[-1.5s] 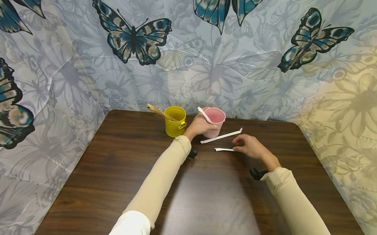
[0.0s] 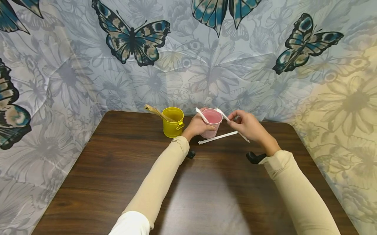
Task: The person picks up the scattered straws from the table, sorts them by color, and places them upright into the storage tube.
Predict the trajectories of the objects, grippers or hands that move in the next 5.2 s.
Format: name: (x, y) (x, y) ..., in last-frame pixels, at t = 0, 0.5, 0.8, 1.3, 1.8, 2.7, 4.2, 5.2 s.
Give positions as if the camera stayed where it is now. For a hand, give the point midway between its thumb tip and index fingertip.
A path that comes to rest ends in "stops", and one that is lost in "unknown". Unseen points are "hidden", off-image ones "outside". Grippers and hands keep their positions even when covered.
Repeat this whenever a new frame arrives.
white paper-wrapped straw: (232, 125) (219, 98) (209, 101) (206, 109) (203, 116) stops
white paper-wrapped straw: (219, 137) (219, 137) (219, 137) (219, 137) (219, 137) (218, 138) (228, 117) (205, 104)
right hand: (234, 122) (222, 97) (215, 98) (211, 105) (217, 110) (227, 133) (234, 119) (210, 104)

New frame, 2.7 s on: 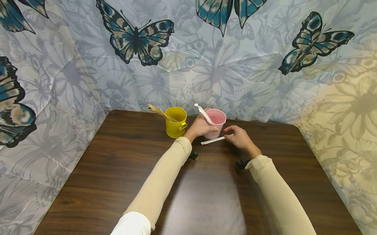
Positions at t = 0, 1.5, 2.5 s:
white paper-wrapped straw: (221, 138) (232, 118) (209, 105)
right hand: (230, 134) (238, 120) (214, 105)

